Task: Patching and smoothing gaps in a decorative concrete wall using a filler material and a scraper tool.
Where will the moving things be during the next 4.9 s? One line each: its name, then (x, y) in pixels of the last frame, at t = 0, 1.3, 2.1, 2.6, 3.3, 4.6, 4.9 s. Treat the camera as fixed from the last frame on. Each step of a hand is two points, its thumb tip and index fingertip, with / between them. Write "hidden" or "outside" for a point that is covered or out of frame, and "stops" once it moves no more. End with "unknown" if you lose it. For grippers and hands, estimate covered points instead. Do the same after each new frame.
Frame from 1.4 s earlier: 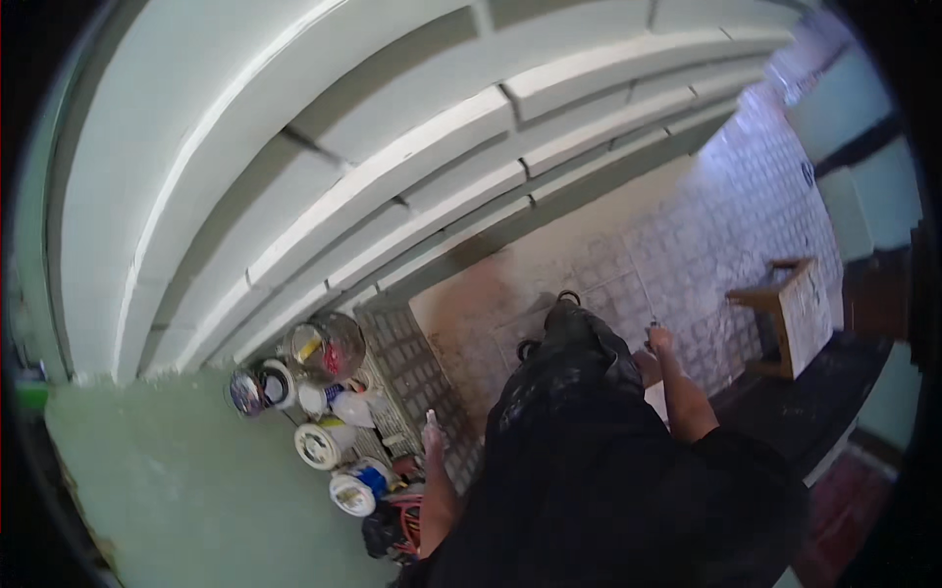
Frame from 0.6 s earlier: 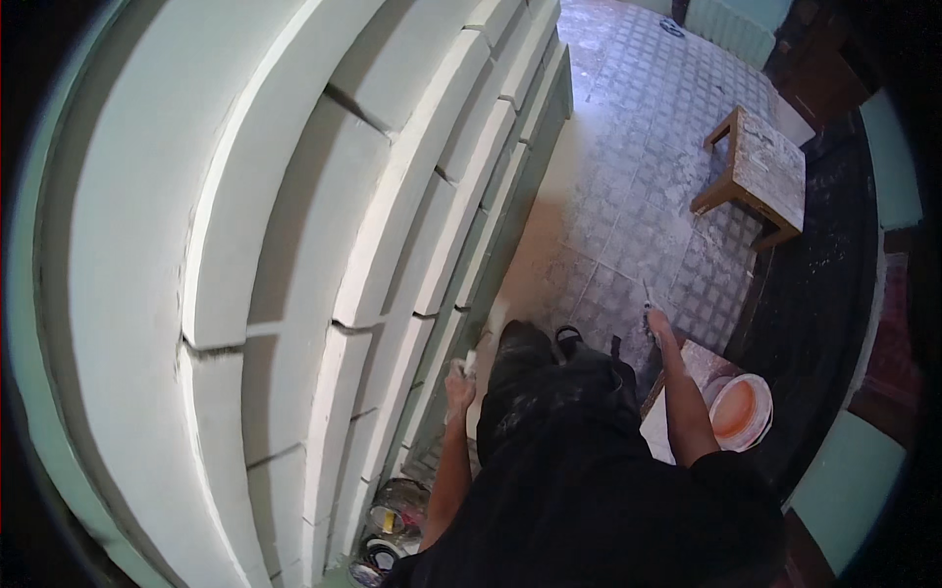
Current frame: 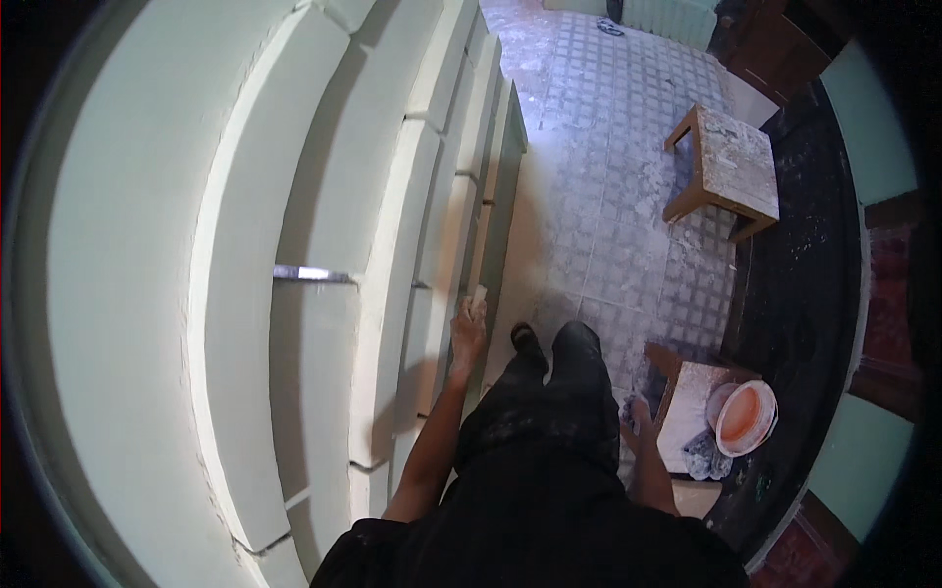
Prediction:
metal putty scraper: (630, 412) (552, 132) (497, 83) stops
rolled white sandpaper: (477, 301) (503, 96) (497, 67) stops
left hand: (482, 302)/(473, 300) (501, 102)/(501, 87) (499, 71)/(494, 62) (502, 69)/(495, 59) (503, 70)/(494, 62) (505, 70)/(496, 63) (502, 74)/(494, 71)
right hand: (624, 399)/(619, 403) (542, 116)/(541, 112) (489, 73)/(489, 71) stops

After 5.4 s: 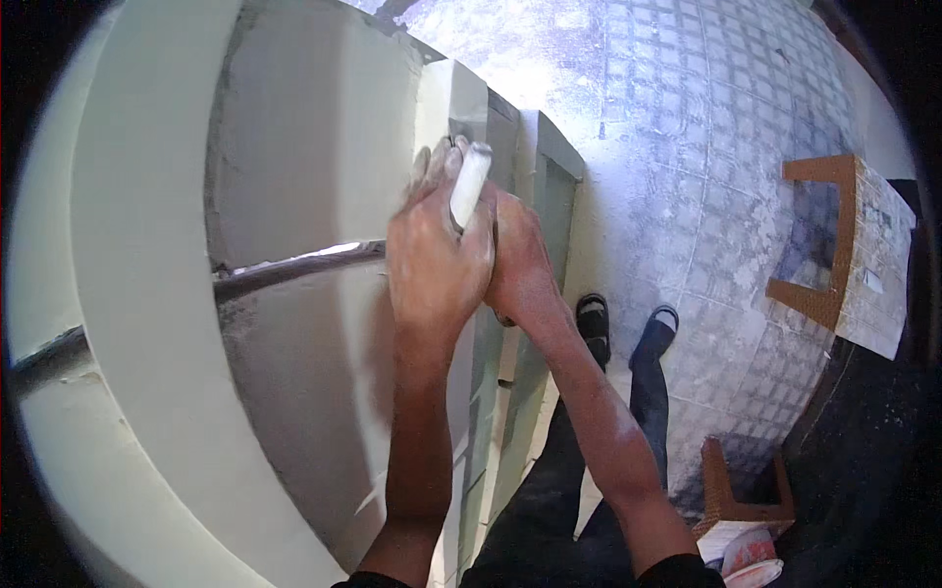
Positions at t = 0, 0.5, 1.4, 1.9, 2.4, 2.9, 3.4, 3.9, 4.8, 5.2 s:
metal putty scraper: (483, 232) (489, 226) (489, 178) (485, 181) (491, 216) (489, 196) (495, 155) (506, 165) (492, 203) (463, 200)
rolled white sandpaper: (469, 185) (479, 195) (482, 131) (478, 143) (502, 209) (514, 229) (521, 210) (511, 237) (490, 255) (473, 258)
left hand: (479, 203)/(462, 167) (489, 205)/(468, 162) (487, 152)/(463, 112) (480, 148)/(459, 115) (498, 230)/(487, 175) (504, 256)/(483, 186) (511, 229)/(493, 161) (497, 261)/(480, 180) (488, 266)/(468, 193) (473, 259)/(449, 208)
right hand: (448, 226)/(459, 201) (459, 232)/(468, 195) (456, 173)/(474, 148) (451, 187)/(467, 152) (463, 246)/(481, 225) (475, 204)/(491, 151) (479, 133)/(493, 101) (500, 161)/(509, 120) (491, 207)/(501, 161) (439, 282)/(464, 194)

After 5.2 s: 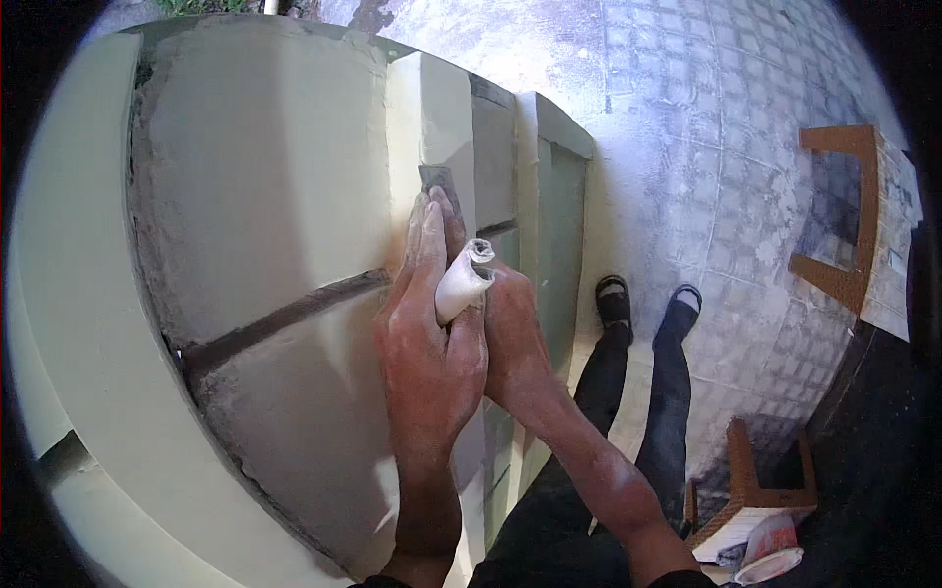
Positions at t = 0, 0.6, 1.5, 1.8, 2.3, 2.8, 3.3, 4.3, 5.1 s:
metal putty scraper: (446, 213) (447, 194) (443, 174) (434, 125) (444, 217) (440, 212) (439, 162) (447, 124) (441, 207)
rolled white sandpaper: (464, 281) (472, 261) (472, 232) (440, 177) (471, 299) (469, 272) (453, 221) (473, 179) (451, 301)
left hand: (463, 283)/(431, 225) (467, 279)/(433, 210) (469, 253)/(440, 183) (457, 217)/(426, 156) (474, 306)/(440, 239) (473, 297)/(441, 228) (458, 251)/(431, 189) (478, 215)/(445, 156) (464, 291)/(445, 289)
right hand: (430, 308)/(446, 206) (433, 272)/(452, 185) (437, 248)/(447, 175) (435, 189)/(443, 109) (434, 290)/(445, 209) (432, 291)/(453, 184) (435, 240)/(443, 164) (450, 191)/(461, 128) (426, 257)/(442, 171)

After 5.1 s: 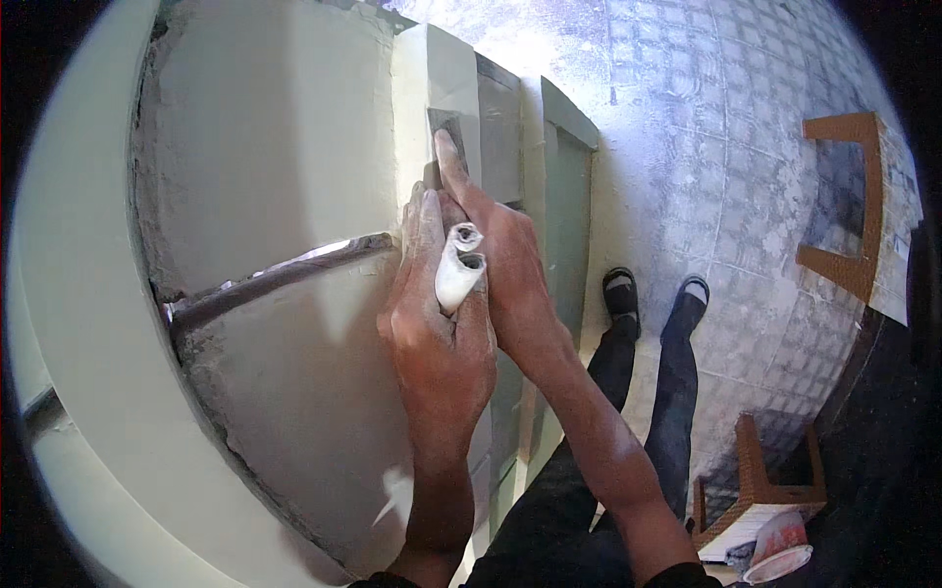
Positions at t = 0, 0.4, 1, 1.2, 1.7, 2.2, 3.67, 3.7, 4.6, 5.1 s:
metal putty scraper: (449, 173) (451, 162) (475, 123) (447, 94) (607, 225) (402, 202) (402, 247) (407, 245) (424, 246) (419, 247)
rolled white sandpaper: (459, 268) (461, 252) (419, 282) (399, 292) (583, 281) (535, 215) (442, 82) (444, 68) (434, 21) (432, 123)
left hand: (473, 254)/(453, 257) (468, 271)/(432, 211) (439, 261)/(442, 252) (428, 270)/(431, 266) (585, 290)/(597, 303) (484, 281)/(474, 256) (453, 300)/(451, 271) (453, 302)/(452, 273) (461, 298)/(459, 260) (464, 303)/(453, 263)
right hand: (433, 225)/(451, 139) (431, 205)/(456, 137) (448, 121)/(462, 67) (440, 100)/(458, 48) (613, 228)/(635, 182) (545, 220)/(535, 187) (452, 73)/(458, 55) (446, 76)/(454, 55) (436, 20)/outside (431, 118)/(428, 104)

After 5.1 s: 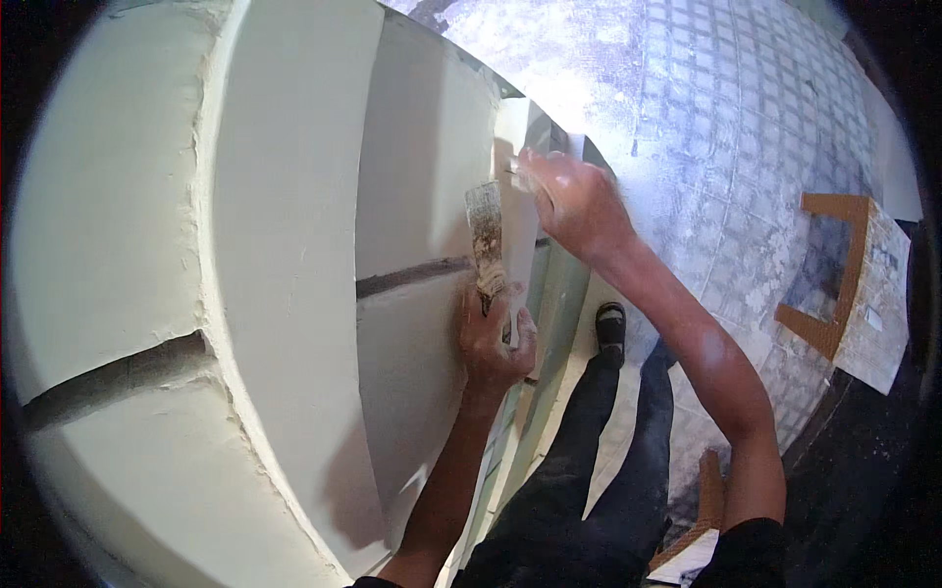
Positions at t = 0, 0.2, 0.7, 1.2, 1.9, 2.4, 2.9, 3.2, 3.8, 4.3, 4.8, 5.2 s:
metal putty scraper: (489, 265) (496, 260) (491, 262) (475, 261) (466, 263) (474, 255) (464, 262) (466, 264) (490, 242) (634, 333) (665, 468) (636, 561)
rolled white sandpaper: (523, 173) (535, 118) (553, 136) (532, 188) (519, 249) (562, 116) (525, 216) (530, 208) (549, 297) (699, 406) (690, 499) outside
left hand: (515, 313)/(515, 283) (528, 313)/(528, 281) (528, 316)/(527, 283) (515, 320)/(511, 284) (509, 320)/(496, 287) (524, 326)/(509, 293) (510, 325)/(503, 287) (518, 328)/(493, 292) (526, 307)/(506, 273) (652, 386)/(643, 363) (656, 519)/(667, 480) outside/(620, 581)
right hand: (524, 171)/(521, 156) (535, 127)/(531, 110) (557, 138)/(561, 125) (533, 165)/(528, 146) (526, 212)/(516, 212) (568, 127)/(559, 113) (540, 132)/(537, 133) (527, 200)/(525, 185) (546, 298)/(543, 291) (696, 389)/(690, 399) (701, 487)/(683, 464) (659, 542)/(599, 512)

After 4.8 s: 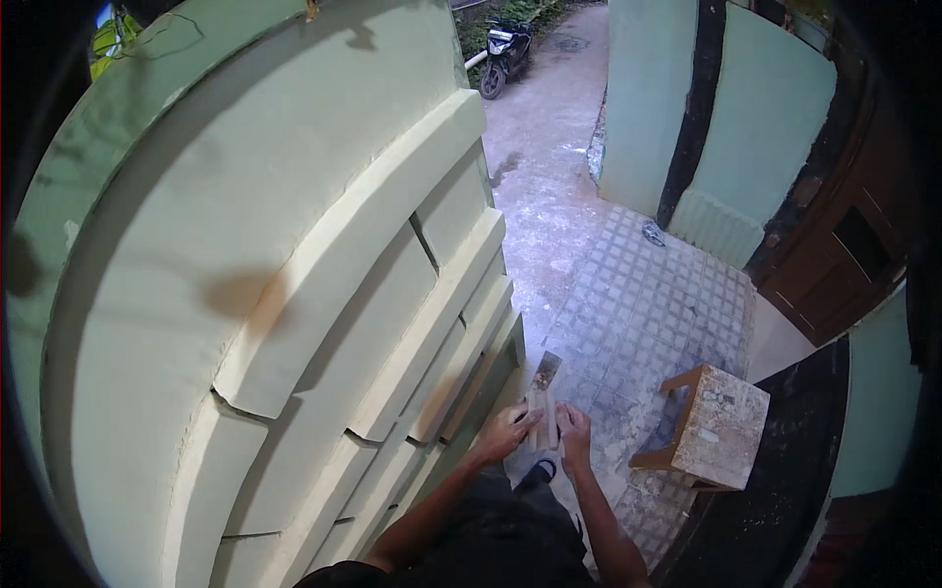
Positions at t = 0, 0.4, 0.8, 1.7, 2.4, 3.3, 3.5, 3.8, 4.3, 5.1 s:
metal putty scraper: (539, 391) (537, 361) (560, 373) (477, 278) (490, 254) (477, 267) (470, 271) (479, 281) (477, 276) (475, 285)
rolled white sandpaper: (553, 426) (537, 406) (466, 340) (487, 258) (497, 238) (489, 241) (481, 246) (491, 260) (492, 253) (492, 266)
left hand: (538, 413)/(540, 416) (528, 395)/(533, 386) (454, 325)/(472, 328) (474, 257)/(495, 234) (483, 239)/(497, 222) (476, 239)/(491, 226) (465, 247)/(482, 233) (477, 260)/(500, 241) (482, 251)/(494, 234) (484, 269)/(494, 248)
right hand: (557, 408)/(547, 408) (542, 364)/(521, 366) (565, 354)/(561, 349) (476, 270)/(473, 264) (489, 238)/(495, 226) (483, 252)/(478, 246) (475, 255)/(472, 247) (486, 266)/(482, 260) (478, 260)/(484, 248) (472, 277)/(474, 270)

